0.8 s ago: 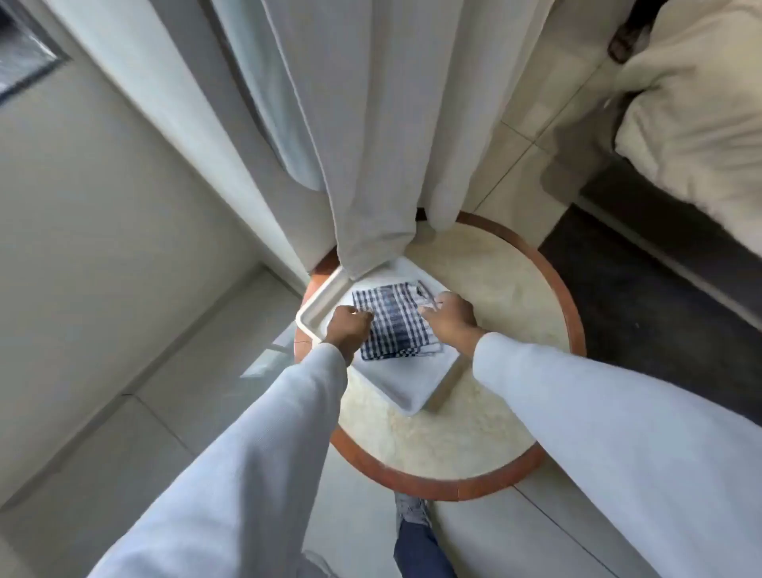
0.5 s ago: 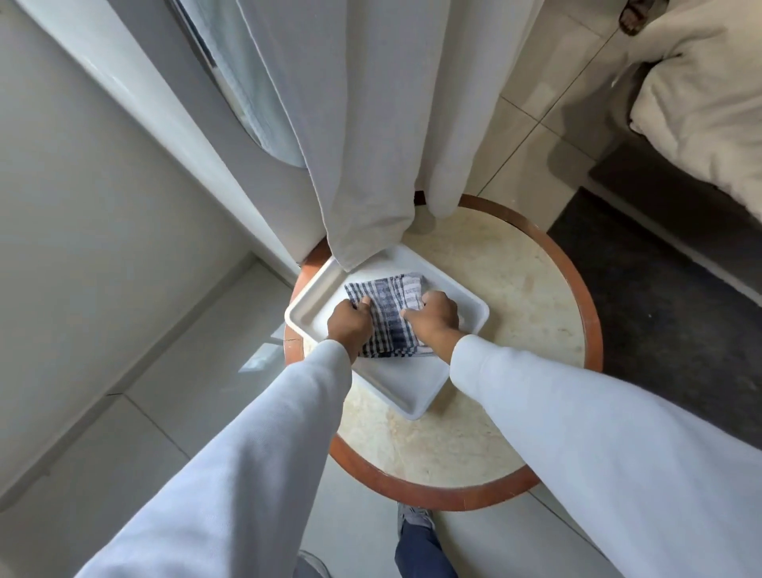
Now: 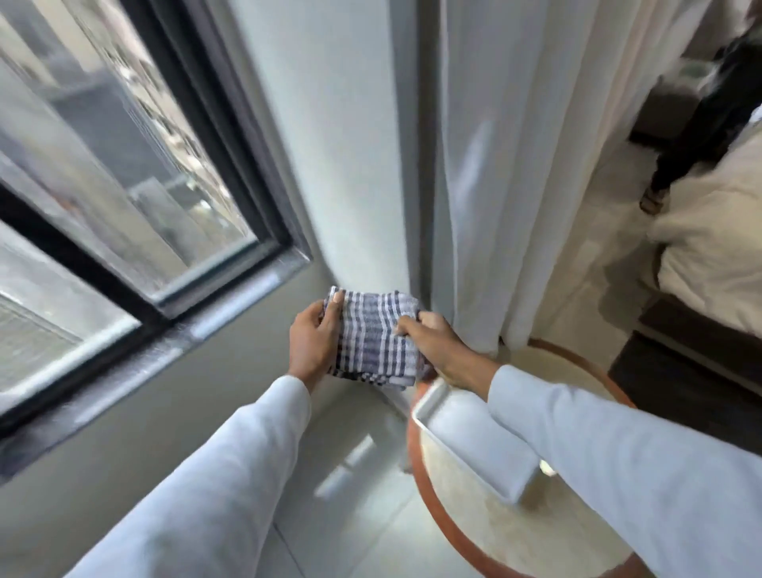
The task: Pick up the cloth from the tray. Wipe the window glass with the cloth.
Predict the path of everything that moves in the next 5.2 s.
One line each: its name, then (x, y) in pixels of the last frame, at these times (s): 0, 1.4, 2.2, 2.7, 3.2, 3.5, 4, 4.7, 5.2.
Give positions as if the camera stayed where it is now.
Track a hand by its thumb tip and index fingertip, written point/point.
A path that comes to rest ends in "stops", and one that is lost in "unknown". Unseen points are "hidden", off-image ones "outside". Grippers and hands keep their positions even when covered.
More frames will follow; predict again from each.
dark blue and white checkered cloth: (374, 337) outside outside outside outside outside outside outside outside
right hand: (396, 333)/(395, 336) outside outside outside outside outside outside outside outside

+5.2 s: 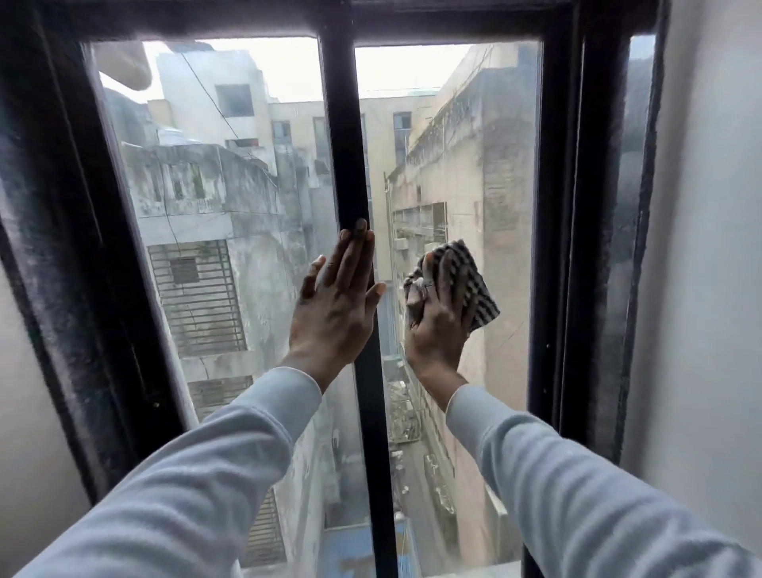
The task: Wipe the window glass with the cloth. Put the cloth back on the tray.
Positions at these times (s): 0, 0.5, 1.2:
dark blue and white checkered cloth: (452, 287) (424, 320) outside
left hand: (376, 282)/(363, 230) (354, 261)/(377, 293) (300, 479)/(336, 480)
right hand: (415, 290)/(427, 261) (452, 248)/(418, 279) (548, 567)/(526, 539)

